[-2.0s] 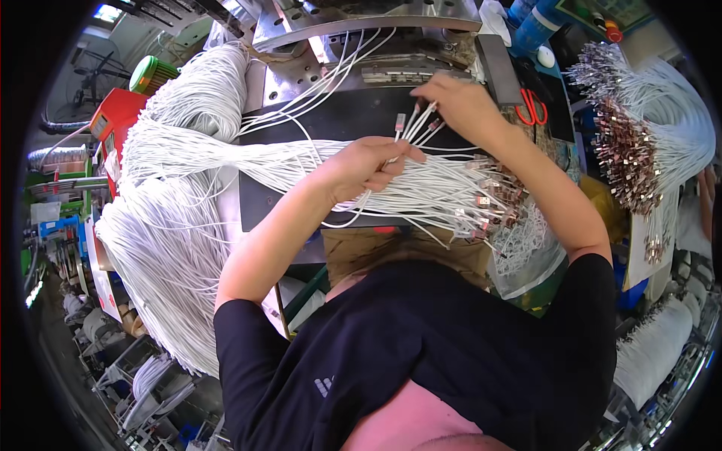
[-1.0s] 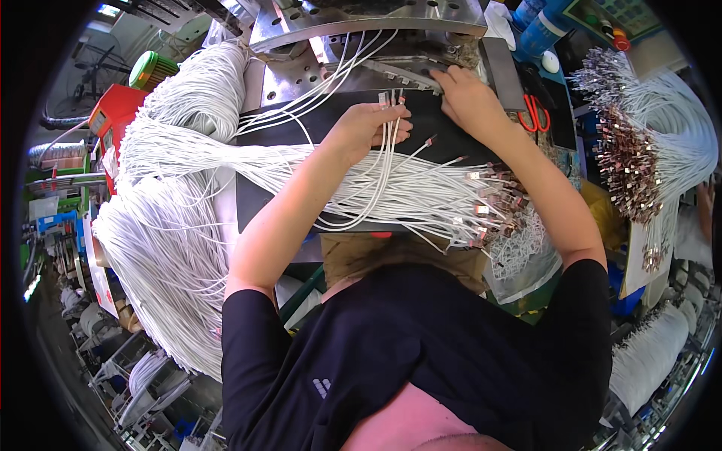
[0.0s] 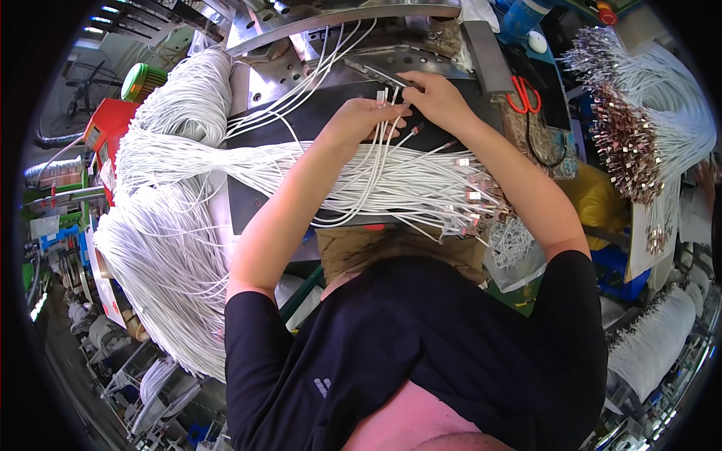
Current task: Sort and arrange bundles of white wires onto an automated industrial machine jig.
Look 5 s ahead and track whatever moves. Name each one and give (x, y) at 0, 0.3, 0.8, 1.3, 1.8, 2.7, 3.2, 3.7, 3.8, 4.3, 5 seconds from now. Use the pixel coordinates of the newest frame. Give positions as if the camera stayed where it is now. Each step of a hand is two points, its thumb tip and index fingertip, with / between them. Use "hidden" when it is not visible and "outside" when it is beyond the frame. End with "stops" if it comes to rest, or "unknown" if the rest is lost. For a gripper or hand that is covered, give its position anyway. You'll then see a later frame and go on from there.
metal jig bar: (387, 77) (388, 72) (389, 81) (400, 80) (394, 87) (391, 89) (390, 96) (390, 96) (390, 96) (390, 96) hidden
metal jig bar: hidden hidden hidden hidden hidden hidden hidden hidden hidden (361, 54) (409, 55)
bunch of four white cables: (307, 85) (307, 85) (307, 85) (307, 85) (307, 85) (307, 85) (307, 85) (331, 55) (330, 70) hidden hidden
bunch of four white cables: (380, 144) (379, 142) (378, 145) (381, 142) (384, 141) (386, 144) (392, 148) (392, 148) (392, 148) (392, 148) (356, 46)
left hand: (399, 105)/(404, 113) (395, 102)/(402, 112) (395, 107)/(403, 117) (383, 104)/(385, 113) (387, 105)/(385, 116) (375, 105)/(381, 115) (354, 94)/(341, 102) (349, 67)/(330, 66) (337, 87)/(329, 97) (357, 136)/(353, 126) (385, 66)/(372, 72)
right hand: (406, 91)/(397, 80) (411, 88)/(401, 76) (410, 93)/(399, 80) (410, 97)/(412, 83) (404, 107)/(405, 91) (408, 107)/(407, 96) (410, 72)/(407, 57) outside outside (418, 52)/(416, 38) (398, 10)/(404, 2)

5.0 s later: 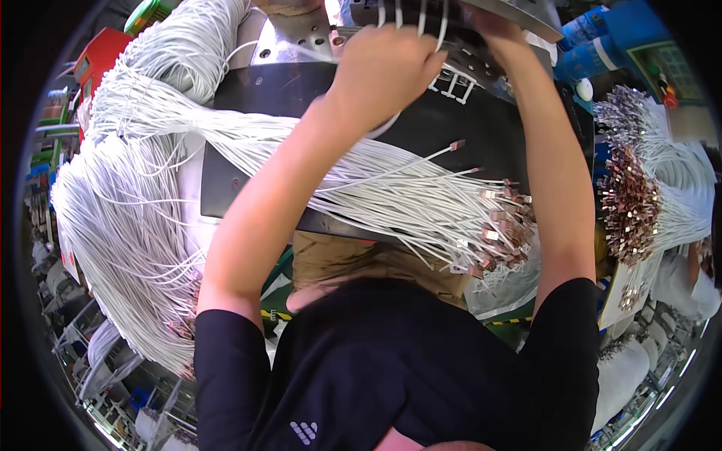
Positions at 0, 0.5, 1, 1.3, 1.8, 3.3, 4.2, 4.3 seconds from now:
bunch of four white cables: (408, 28) (413, 30) (408, 59) (411, 56) (410, 70) stops
bunch of four white cables: hidden hidden hidden hidden hidden hidden (421, 131) (426, 94)
left hand: (437, 61)/(417, 63) (435, 45)/(420, 51) (392, 16)/outside (398, 15)/outside (374, 26)/(368, 14) (310, 237)/(318, 244) (411, 146)/(412, 133) (399, 95)/(397, 88)
right hand: (463, 7)/(469, 1) outside (413, 21)/outside (413, 22)/outside (448, 40)/(451, 23) (487, 258)/(492, 249) (530, 264)/(527, 267) (530, 261)/(532, 257)

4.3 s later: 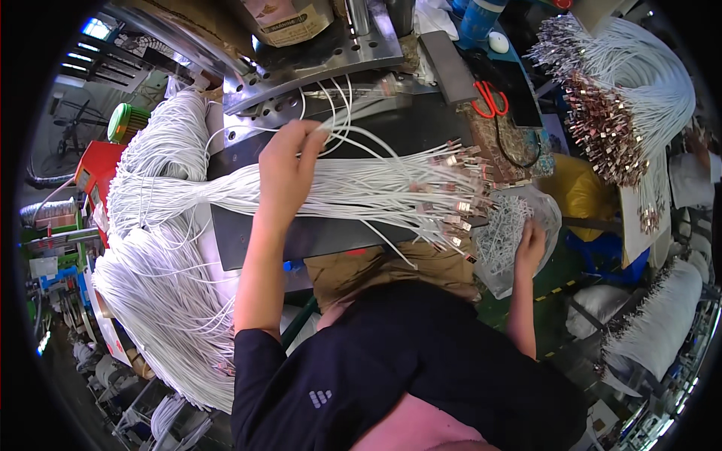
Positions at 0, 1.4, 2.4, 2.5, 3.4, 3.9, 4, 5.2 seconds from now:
metal jig bar: (372, 86) (372, 86) (372, 86) (372, 86) (377, 94) (372, 91) (372, 99) (389, 98)
bunch of four white cables: (344, 124) (356, 223) (373, 218) (366, 205) (355, 168) (360, 162) (361, 162) (367, 156)
left hand: (324, 135)/(322, 129) (377, 188)/(391, 199) (401, 172)/(411, 183) (402, 171)/(408, 181) (376, 124)/(377, 130) (376, 120)/(383, 129) (382, 122)/(389, 132) (364, 122)/(369, 132)
right hand: (527, 224)/(529, 220) (392, 169)/(378, 161) (405, 135)/(406, 130) (409, 160)/(411, 155) (394, 102)/(381, 102) (394, 107)/(387, 98) (394, 110)/(387, 101) (395, 119)/(396, 109)

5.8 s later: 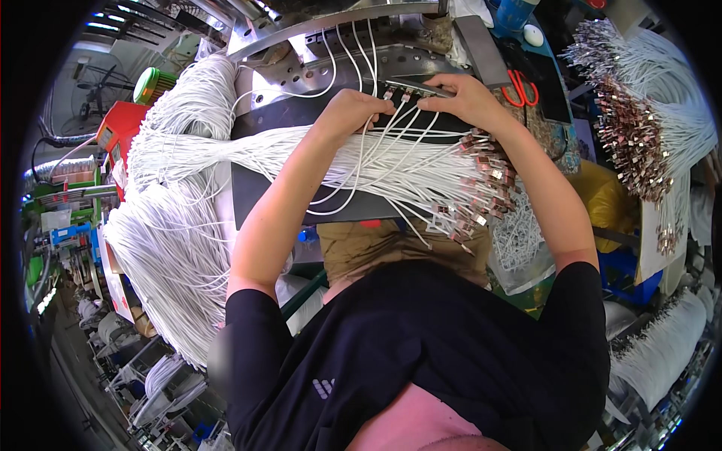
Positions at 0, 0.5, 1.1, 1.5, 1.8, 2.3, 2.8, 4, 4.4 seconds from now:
metal jig bar: hidden hidden hidden (344, 58) (394, 67) stops
metal jig bar: (417, 87) (405, 95) (412, 101) (412, 101) (412, 101) (348, 39) hidden hidden hidden
bunch of four white cables: (358, 65) (358, 65) (313, 57) (165, 140) hidden hidden hidden hidden hidden
bunch of four white cables: (391, 135) (394, 144) (394, 144) (394, 144) (396, 134) (358, 92) (357, 44) (339, 77) (339, 77)
white plastic runner frame: hidden hidden hidden (357, 50) (382, 78) stops
left hand: (390, 104)/(392, 114) (372, 51)/(323, 36) (328, 63)/(340, 77) (134, 140)/(144, 150) (402, 164)/(404, 148) (382, 115)/(370, 118) (373, 48)/(368, 57) (343, 118)/(342, 122) (300, 227)/(311, 227)
right hand: (423, 105)/(425, 94) (423, 105)/(429, 88) outside (377, 30)/(386, 18) (435, 74)/(430, 56) (392, 33)/(393, 22) outside (484, 56)/(477, 52) (483, 244)/(486, 228)

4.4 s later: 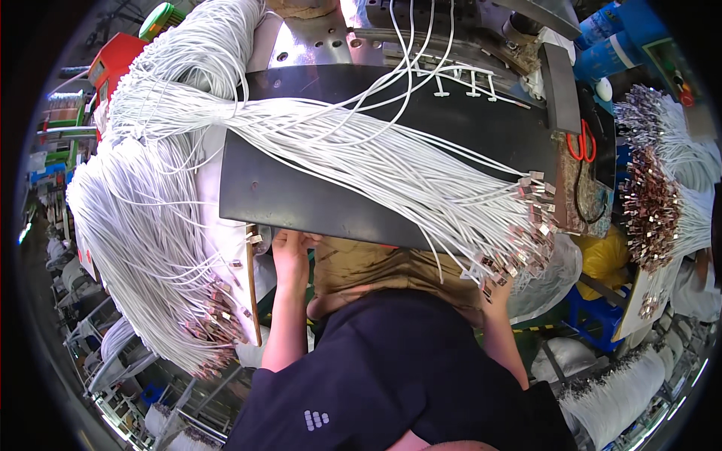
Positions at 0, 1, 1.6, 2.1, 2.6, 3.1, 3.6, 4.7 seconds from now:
bunch of four white cables: hidden hidden hidden (535, 181) (442, 127) (453, 145) (457, 134) (433, 153)
white plastic runner frame: (460, 82) (460, 82) (501, 100) hidden hidden hidden hidden hidden
left hand: (293, 222)/(305, 224) (373, 271)/(365, 284) (228, 93)/(244, 105) (507, 185)/(494, 169) (396, 122)/(391, 103) (407, 142)/(402, 128) (415, 124)/(407, 111) (445, 88)/(455, 94)
right hand: (483, 275)/(489, 260) (517, 264)/(515, 265) (535, 97)/(529, 92) (564, 247)/(560, 244) (432, 131)/(432, 110) (465, 140)/(472, 132) (459, 135)/(469, 126) (467, 130)/(468, 122)

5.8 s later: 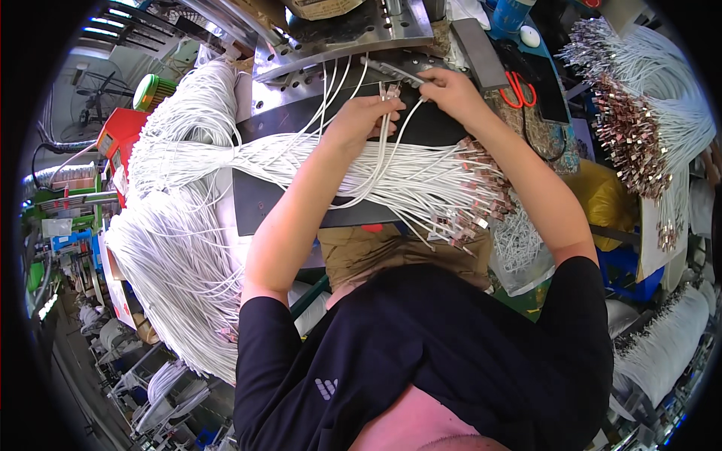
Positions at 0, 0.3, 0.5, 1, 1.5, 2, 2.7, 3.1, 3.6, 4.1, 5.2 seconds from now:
metal jig bar: (398, 73) (402, 83) (401, 79) (413, 89) (414, 87) (396, 103) (396, 103) (396, 103) (356, 61) hidden hidden
bunch of four white cables: (336, 90) (336, 90) (336, 90) (336, 90) (336, 90) (341, 55) (208, 83) (207, 116) hidden hidden hidden
bunch of four white cables: (386, 141) (389, 145) (389, 145) (395, 143) (394, 143) (396, 154) (396, 154) (396, 154) (366, 90) (353, 47) (352, 80)
white plastic runner frame: hidden hidden hidden hidden hidden hidden (355, 48) (385, 87) stops
left hand: (399, 101)/(402, 109) (407, 106)/(411, 119) (406, 105)/(411, 116) (404, 108)/(406, 115) (384, 99)/(391, 109) (369, 73)/(351, 75) (206, 56)/(201, 49) (311, 141)/(307, 135) (404, 110)/(390, 109) (387, 61)/(371, 71) (345, 44)/(342, 24)
right hand: (420, 86)/(415, 81) (421, 96)/(417, 87) (420, 95)/(417, 87) (416, 106)/(417, 94) (423, 107)/(424, 96) (409, 68)/(419, 54) (381, 10)/outside (433, 88)/(429, 73) (412, 59)/(407, 47) outside (344, 46)/(348, 17)

